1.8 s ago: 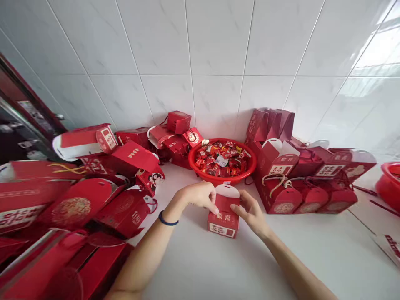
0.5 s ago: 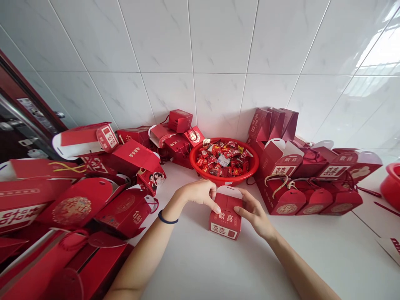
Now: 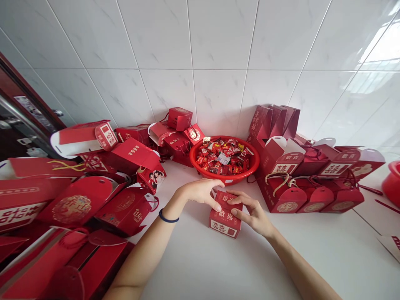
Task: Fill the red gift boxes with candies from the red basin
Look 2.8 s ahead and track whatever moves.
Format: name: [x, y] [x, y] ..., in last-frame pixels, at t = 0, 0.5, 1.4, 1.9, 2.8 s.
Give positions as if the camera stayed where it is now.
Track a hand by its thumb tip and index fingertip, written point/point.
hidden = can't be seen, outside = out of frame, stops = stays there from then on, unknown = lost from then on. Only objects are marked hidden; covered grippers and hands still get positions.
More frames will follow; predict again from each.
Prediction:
red gift box with white label: [226, 214] [227, 215] [231, 218] [237, 207] [254, 227]
left hand: [220, 213]/[225, 190] [225, 210]/[225, 197] [228, 213]/[225, 201] [234, 198]/[230, 194] [241, 187]/[230, 200]
right hand: [232, 210]/[228, 206] [232, 211]/[228, 205] [236, 213]/[231, 207] [229, 212]/[234, 191] [254, 232]/[254, 208]

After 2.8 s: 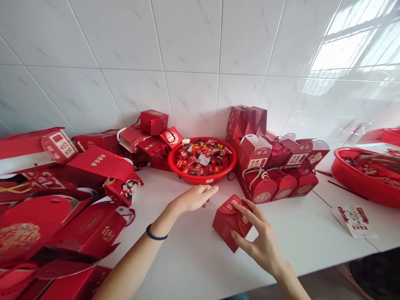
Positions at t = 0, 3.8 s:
red gift box with white label: [233, 222] [320, 181]
red gift box with gold print: [100, 167] [211, 221]
left hand: [220, 186]/[211, 200] [197, 228]/[206, 224]

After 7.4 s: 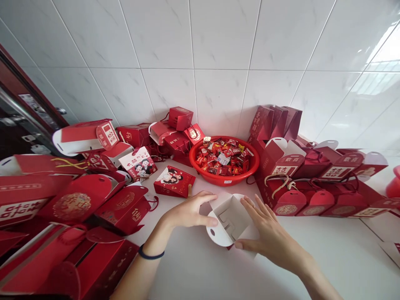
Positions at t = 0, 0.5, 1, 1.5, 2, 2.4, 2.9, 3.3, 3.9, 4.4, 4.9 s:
red gift box with gold print: [231, 222] [227, 204] stops
left hand: [219, 222]/[220, 198] [213, 203]/[213, 184] [210, 204]/[210, 190] [210, 204]/[211, 191] [215, 167]/[216, 158] [220, 151]/[221, 154] [214, 172]/[219, 168] [219, 146]/[219, 145] [221, 154]/[227, 155] [219, 170]/[225, 167] [220, 149]/[219, 149]
right hand: [233, 241]/[238, 198] [231, 216]/[242, 181] [229, 217]/[235, 186] [232, 209]/[235, 186] [235, 160]/[234, 159] [225, 150]/[227, 147] [230, 150]/[235, 149] [232, 152]/[232, 150] [232, 149]/[233, 148] [237, 152]/[242, 151] [233, 148]/[235, 146]

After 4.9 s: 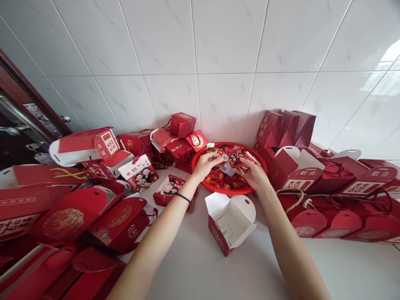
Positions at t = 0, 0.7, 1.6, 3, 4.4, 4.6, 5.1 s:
handful of wrapped candies: [244, 163] [249, 163] [248, 176] [242, 182] [252, 179] [261, 174] [257, 180]
left hand: [224, 158]/[223, 158] [220, 174]/[219, 173] [230, 175]/[229, 167] [229, 175]/[228, 175] [240, 196]/[239, 198] [234, 196]/[226, 204] [232, 196]/[235, 187]
right hand: [238, 158]/[241, 156] [247, 154]/[250, 153] [247, 169]/[244, 165] [230, 184]/[231, 179] [242, 177]/[240, 171] [248, 173]/[247, 167] [246, 182]/[246, 180]

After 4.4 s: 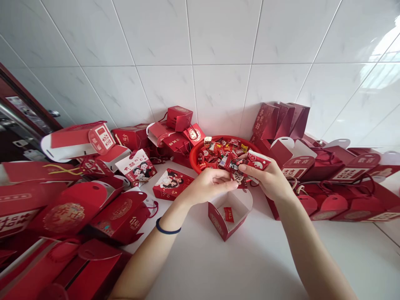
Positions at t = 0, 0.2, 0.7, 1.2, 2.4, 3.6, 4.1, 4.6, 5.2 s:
handful of wrapped candies: [250, 167] [258, 162] [254, 167] [249, 175] [239, 190] [229, 219] [227, 214] [227, 214] hidden
left hand: [238, 184]/[237, 186] [233, 184]/[225, 192] [230, 184]/[233, 176] [227, 188]/[227, 185] [208, 206]/[221, 197] [211, 190]/[224, 190] [210, 191]/[219, 190] [214, 204]/[212, 201] [220, 220]/[222, 211]
right hand: [240, 165]/[238, 161] [246, 161]/[245, 156] [244, 170]/[244, 169] [241, 180]/[245, 183] [235, 186]/[233, 179] [231, 212]/[231, 223] [237, 212]/[227, 206] [245, 207]/[238, 184] [237, 204]/[236, 191]

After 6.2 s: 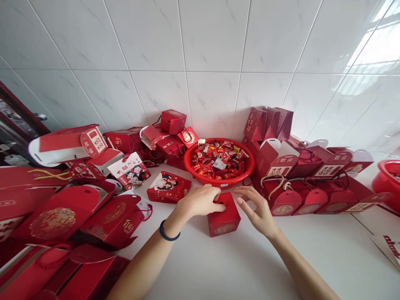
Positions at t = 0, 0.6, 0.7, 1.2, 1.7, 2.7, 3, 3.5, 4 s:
red gift box with gold print: [223, 215] [229, 213] [232, 214] [280, 229] outside [396, 181] outside [386, 179] [374, 179]
left hand: [223, 208]/[214, 204] [227, 205]/[219, 209] [231, 210]/[221, 213] [238, 230]/[243, 213] [234, 224]/[236, 211] [232, 222]/[235, 212] [232, 222]/[235, 213] [232, 226]/[234, 215] [231, 226]/[234, 216]
right hand: [237, 198]/[232, 194] [223, 225]/[228, 201] [225, 227]/[230, 201] [281, 236]/[283, 207] outside [386, 171]/outside [394, 168]/outside unknown

